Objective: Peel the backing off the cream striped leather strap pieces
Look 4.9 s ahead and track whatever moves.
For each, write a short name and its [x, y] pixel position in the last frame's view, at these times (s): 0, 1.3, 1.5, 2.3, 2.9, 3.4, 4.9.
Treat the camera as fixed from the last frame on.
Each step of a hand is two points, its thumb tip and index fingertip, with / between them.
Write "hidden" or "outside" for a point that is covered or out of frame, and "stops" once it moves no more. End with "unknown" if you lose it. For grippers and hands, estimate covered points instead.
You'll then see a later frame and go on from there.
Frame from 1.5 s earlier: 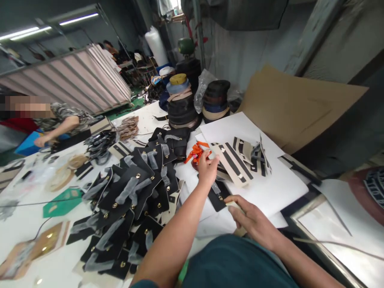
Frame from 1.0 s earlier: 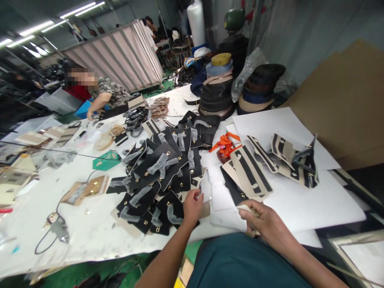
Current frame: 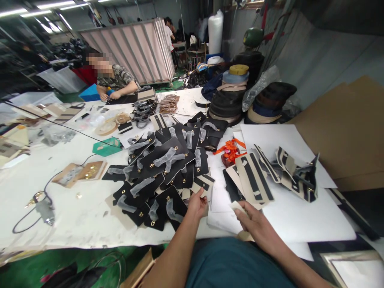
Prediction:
cream and black striped leather panel: [202, 187] [239, 187] [218, 201] [223, 207] [228, 213] [232, 213] [272, 175]
cream tape strip: [239, 210] [263, 228] [268, 227] [250, 210] [242, 199] [254, 205] [274, 198]
left hand: [204, 187]/[202, 189] [248, 210]/[243, 205] [232, 215]/[226, 210] unknown
right hand: [236, 210]/[237, 217] [264, 237]/[270, 246] [267, 230]/[263, 235] [244, 206]/[246, 213] [238, 196]/[245, 206] [252, 202]/[255, 213] [277, 198]/[280, 217]

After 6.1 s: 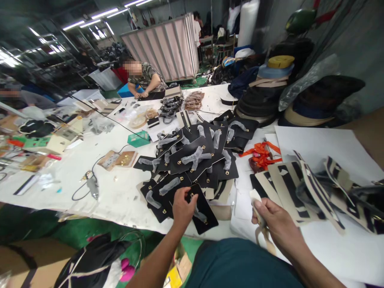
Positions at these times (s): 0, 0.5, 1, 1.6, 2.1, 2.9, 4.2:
cream and black striped leather panel: [200, 212] [198, 209] [223, 223] [268, 220] [275, 233] [265, 226] [239, 207]
cream tape strip: [257, 202] [242, 212] [245, 216] [277, 211] [293, 213] [271, 200] [277, 226]
left hand: [197, 196]/[192, 191] [197, 203]/[192, 196] [218, 214]/[216, 200] [297, 237]/[273, 205] [264, 198]/[259, 197] [272, 198]/[262, 195] [253, 229]/[249, 227]
right hand: [254, 200]/[257, 217] [242, 210]/[249, 225] [248, 215]/[253, 229] [281, 209]/[282, 225] [298, 209]/[302, 228] [271, 204]/[275, 216] [277, 226]/[274, 234]

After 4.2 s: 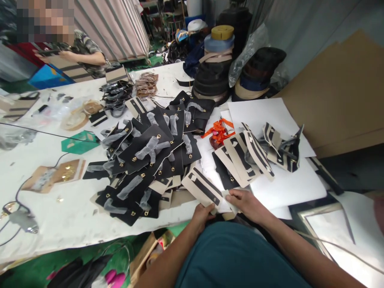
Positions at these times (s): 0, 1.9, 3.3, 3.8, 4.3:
cream and black striped leather panel: [202, 188] [224, 167] [256, 133] stops
cream and black striped leather panel: [146, 149] [146, 149] [146, 149] [137, 160] [175, 201]
cream tape strip: [227, 196] [245, 198] [207, 206] [200, 200] [194, 193]
left hand: [215, 203]/[214, 202] [239, 188]/[235, 184] [169, 169]/[168, 155] [168, 160]/[172, 156] [169, 179]/[172, 178]
right hand: [226, 197]/[226, 204] [242, 203]/[246, 215] [204, 204]/[207, 216] unknown

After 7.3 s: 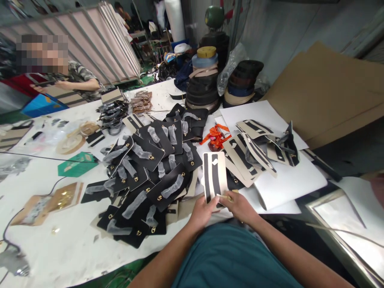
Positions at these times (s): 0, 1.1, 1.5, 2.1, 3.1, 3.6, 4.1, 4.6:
cream and black striped leather panel: [215, 178] [265, 120] [276, 123] stops
cream and black striped leather panel: [172, 187] [172, 187] [168, 191] [169, 186] [189, 203] [197, 197] [206, 188] [202, 191]
cream tape strip: [223, 198] [253, 193] [226, 198] [207, 192] [199, 186] [205, 180] [218, 194] [220, 195]
left hand: [220, 196]/[221, 195] [264, 141]/[250, 132] [183, 187]/[183, 175] [183, 185]/[184, 178] [186, 183]/[192, 185] [202, 177]/[204, 176] [204, 182]/[201, 170] [208, 205]/[207, 206]
right hand: [220, 197]/[227, 205] [253, 193]/[248, 196] [224, 196]/[230, 205] [206, 192]/[213, 198] [198, 185]/[206, 192] [203, 185]/[207, 194] [215, 193]/[216, 198] [217, 195]/[224, 202]

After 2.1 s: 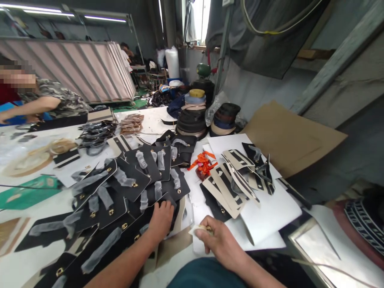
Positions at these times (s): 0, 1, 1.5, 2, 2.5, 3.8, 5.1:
cream and black striped leather panel: [151, 221] [176, 246] [184, 237] [194, 223] [189, 227] [211, 197] [265, 162]
cream and black striped leather panel: hidden hidden hidden hidden hidden [196, 217] [184, 221]
cream tape strip: [197, 230] [189, 223] [195, 215] [208, 231] [210, 232] [241, 229] [230, 238]
left hand: [168, 219]/[171, 210] [175, 219]/[181, 221] [192, 211]/[193, 210] [192, 216]/[189, 201] [196, 246]/[194, 247] [240, 225]/[232, 221] [175, 233]/[184, 242]
right hand: [197, 230]/[203, 237] [188, 222]/[195, 230] [193, 222]/[197, 232] [205, 230]/[205, 236] [206, 232]/[214, 241] [238, 230]/[242, 241] [228, 241]/[228, 245]

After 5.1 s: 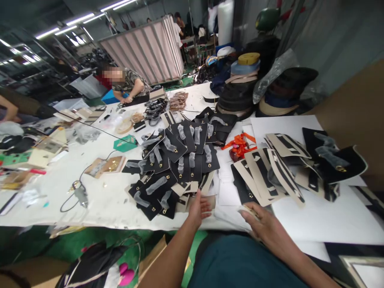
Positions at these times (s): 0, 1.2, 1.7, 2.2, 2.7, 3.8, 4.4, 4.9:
cream and black striped leather panel: [208, 184] [245, 186] [258, 189] [234, 195] [231, 191] [235, 202] [250, 207] [308, 181]
cream tape strip: [246, 210] [239, 205] [245, 208] [248, 208] [252, 205] [245, 195] [261, 195] [277, 217]
left hand: [200, 191]/[207, 200] [237, 203]/[236, 204] [241, 198]/[240, 195] [222, 199]/[222, 203] [232, 182]/[227, 170] [231, 192]/[235, 189] [258, 192]/[259, 196] [304, 148]/[297, 149]
right hand: [243, 212]/[243, 216] [237, 204]/[244, 215] [243, 211]/[247, 221] [243, 207]/[244, 215] [248, 202]/[247, 202] [245, 194]/[249, 203] [259, 195]/[261, 203] [276, 219]/[267, 216]

